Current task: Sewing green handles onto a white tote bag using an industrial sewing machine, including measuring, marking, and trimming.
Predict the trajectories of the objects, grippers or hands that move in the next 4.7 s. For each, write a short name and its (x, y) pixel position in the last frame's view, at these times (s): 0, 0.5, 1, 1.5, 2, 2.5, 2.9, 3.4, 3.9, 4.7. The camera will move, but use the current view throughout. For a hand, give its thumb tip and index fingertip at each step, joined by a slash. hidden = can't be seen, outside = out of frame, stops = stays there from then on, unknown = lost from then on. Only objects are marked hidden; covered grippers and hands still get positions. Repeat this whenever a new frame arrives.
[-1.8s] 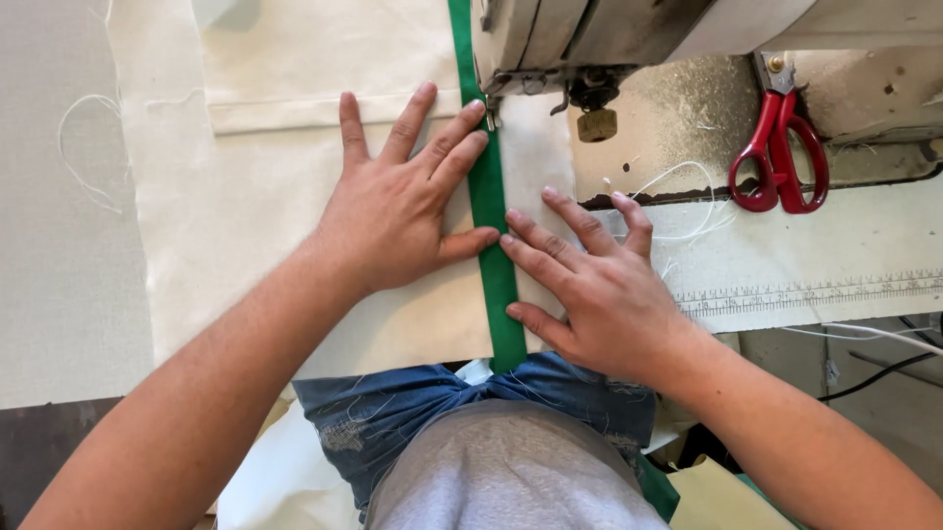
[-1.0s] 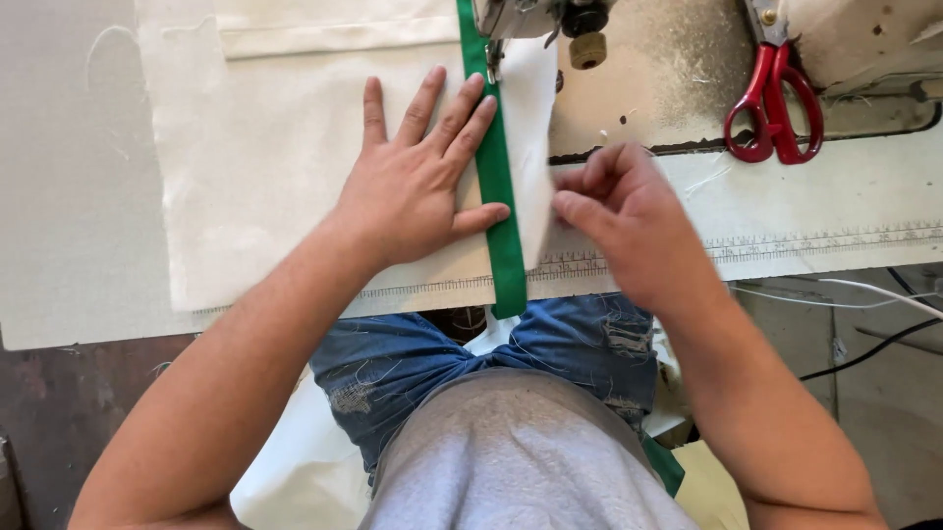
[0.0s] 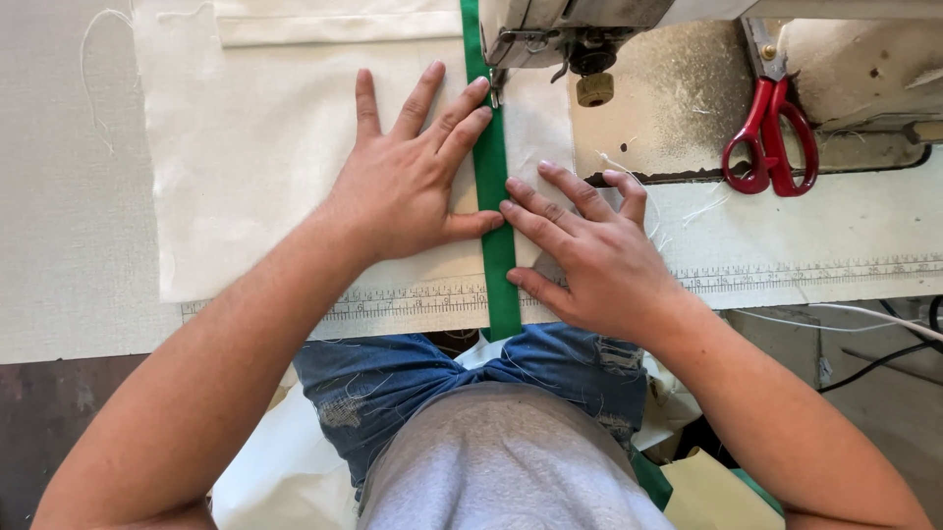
white fabric tote bag panel: (346, 88) (397, 114) (359, 124) (342, 198) stops
green handle strap: (492, 169) (503, 188) (494, 196) (492, 214) (492, 214) (492, 214) (495, 227) (492, 224) (495, 216) (499, 217)
metal ruler: hidden outside (924, 380) (479, 295) (476, 334) (475, 353) (479, 355) (478, 359) (480, 355) (479, 349)
red pen: hidden outside outside outside (836, 225) (678, 253) (544, 277) (544, 274) (600, 141) (573, 159)
left hand: (511, 218)/(490, 108) (525, 276)/(526, 186) (521, 284)/(509, 186) (484, 260)/(455, 163) (469, 276)/(459, 234) (476, 288)/(457, 247) (485, 296)/(461, 252) (485, 298)/(480, 244) stops
right hand: (509, 274)/(504, 209) outside (911, 368)/(880, 376) (495, 426)/(506, 412) unknown

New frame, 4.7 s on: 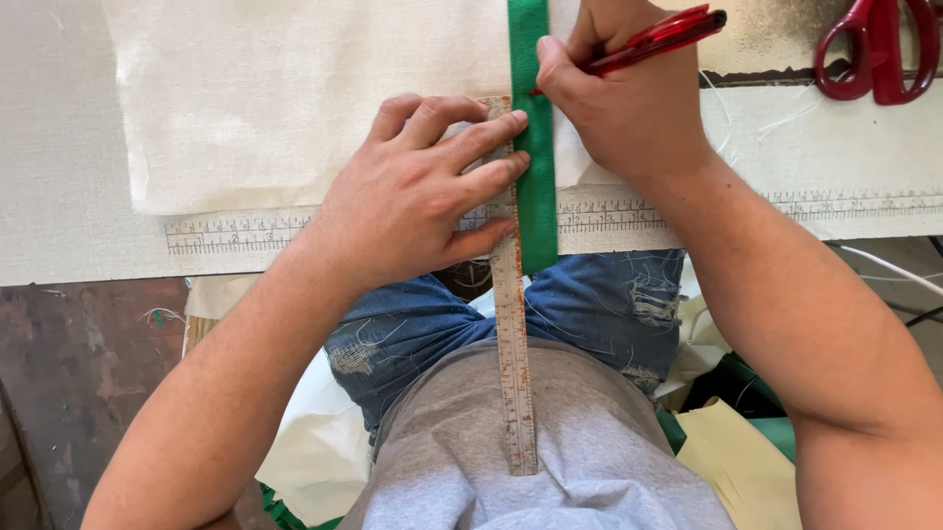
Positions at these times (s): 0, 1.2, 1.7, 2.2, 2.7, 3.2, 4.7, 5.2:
white fabric tote bag panel: (354, 59) (354, 59) (354, 59) outside outside outside outside outside
green handle strap: (533, 132) (521, 81) (521, 81) (524, 75) (521, 73) (522, 71) (522, 73) (515, 61)
metal ruler: (508, 287) (515, 297) outside hidden hidden hidden hidden hidden
red pen: (634, 52) outside stops
left hand: (513, 224)/(517, 162) (461, 159)/(463, 97) (517, 211)/(525, 102) (530, 212)/(528, 121) (542, 138)/(528, 23) (544, 128)/outside (546, 12)/outside outside
right hand: (544, 37)/(587, 77) (789, 244)/(765, 236) outside outside (576, 213)/(549, 166) (577, 190)/(549, 151) unknown

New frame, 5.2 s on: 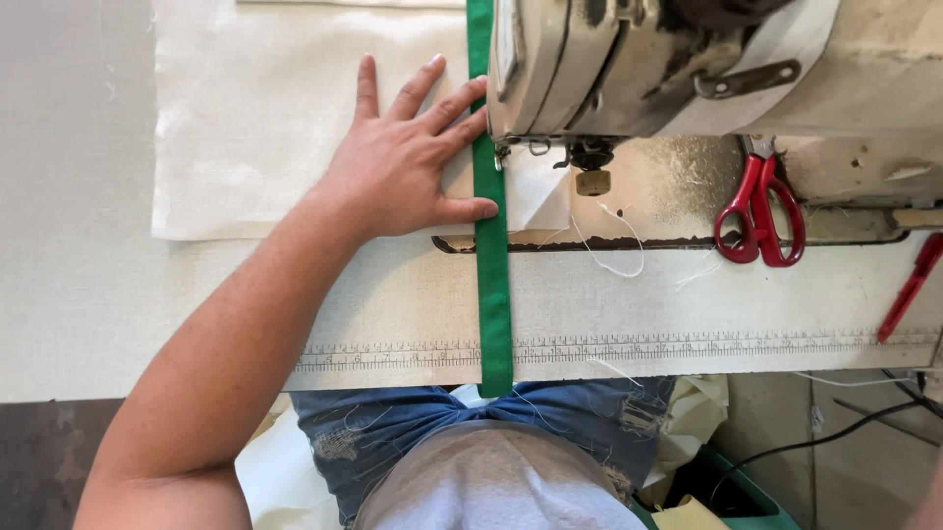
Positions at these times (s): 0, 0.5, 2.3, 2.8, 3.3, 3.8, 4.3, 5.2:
white fabric tote bag panel: (346, 81) hidden (364, 241) (362, 240) (377, 229) (578, 277) (595, 272) (598, 249)
green handle strap: (491, 221) (495, 195) (538, 148) (528, 154) (532, 145) (466, 257) (487, 268) (491, 250)

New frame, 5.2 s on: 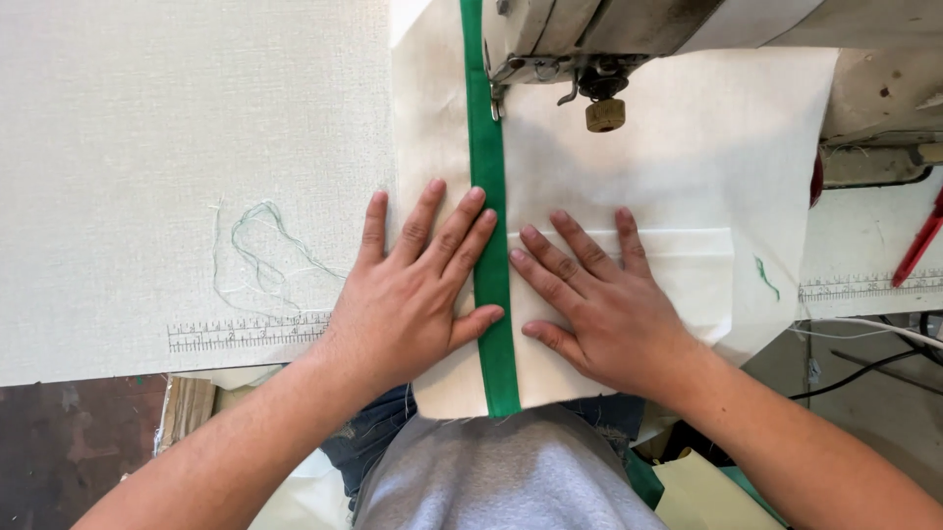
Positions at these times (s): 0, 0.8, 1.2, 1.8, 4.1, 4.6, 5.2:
white fabric tote bag panel: (604, 199) (614, 135) (601, 139) (604, 96) outside outside (363, 56)
green handle strap: (489, 206) (484, 150) (481, 164) (482, 137) outside outside (279, 112)
left hand: (504, 314)/(495, 212) (516, 396)/(519, 290) (505, 282)/(489, 166) (501, 247)/(485, 126) (492, 51)/outside (473, 21)/outside (215, 108)/(148, 12)
right hand: (523, 330)/(511, 254) (527, 281)/(521, 202) (517, 294)/(516, 202) (510, 258)/(508, 154) unknown

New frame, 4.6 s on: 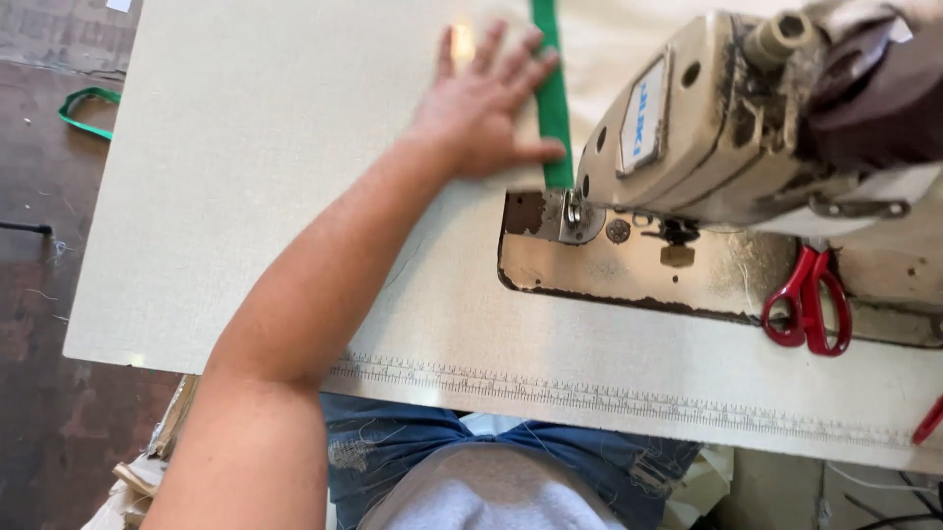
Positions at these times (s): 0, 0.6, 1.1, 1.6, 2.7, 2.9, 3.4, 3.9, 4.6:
white fabric tote bag panel: (604, 52) (467, 156) (233, 189) (237, 272) (236, 276) (254, 201) (265, 211) (324, 173) (324, 173)
green handle strap: (553, 96) (389, 181) (176, 291) (188, 397) (413, 335) (349, 248) (364, 271) (430, 251) (452, 334)
red-handled scissors: (812, 272) (812, 272) (812, 272) (791, 261) (680, 383) (790, 300) (798, 265) (798, 265) (794, 258)
left hand: (563, 140)/(546, 44) (343, 172)/(312, 92) (235, 327)/(134, 312) (446, 329)/(429, 252) (409, 331)/(393, 252) (415, 121)/(364, 73) (421, 148)/(403, 80) (387, 373)/(402, 358) (460, 469)/(470, 498)

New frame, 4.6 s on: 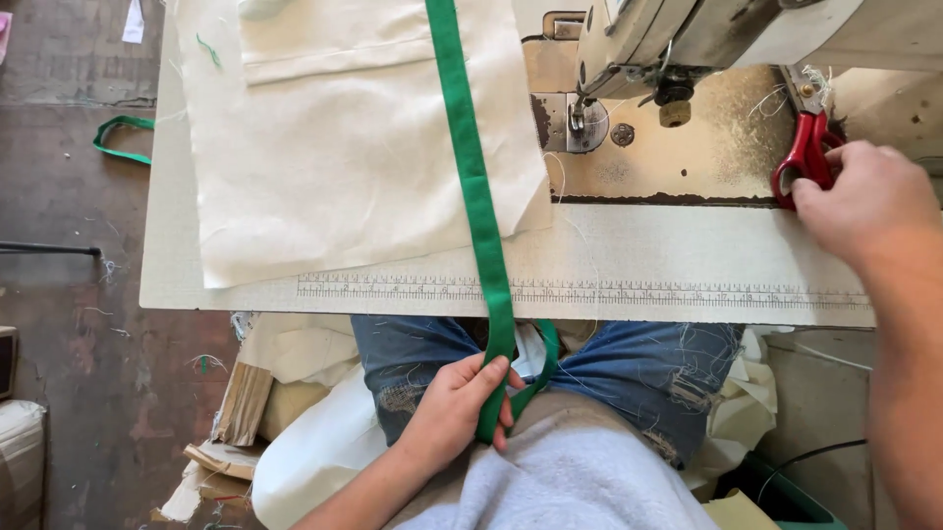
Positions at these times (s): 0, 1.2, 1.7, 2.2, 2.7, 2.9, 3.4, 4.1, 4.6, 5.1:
white fabric tote bag panel: (354, 103) (354, 103) (354, 103) (354, 103) (354, 103) (354, 103) (442, 179) (415, 194) (405, 216) (411, 209)
green handle strap: (486, 243) (492, 263) (516, 361) (405, 403) (410, 398) (480, 395) (574, 223) (505, 212) (492, 223) (496, 220)
red-handled scissors: (809, 135) (768, 210) (787, 186) (806, 163) (825, 141) stops
left hand: (507, 362)/(520, 390) (492, 364)/(514, 392) (501, 377)/(484, 385) (307, 462)/(263, 474) (264, 452)/(192, 454) (368, 409)/(315, 408) (432, 28)/(422, 38) (444, 41)/(442, 33) (471, 162)/(456, 77) (462, 146)/(459, 95)
right hand: (799, 185)/(828, 174) (733, 241)/(751, 262) (517, 355)/(497, 342) unknown

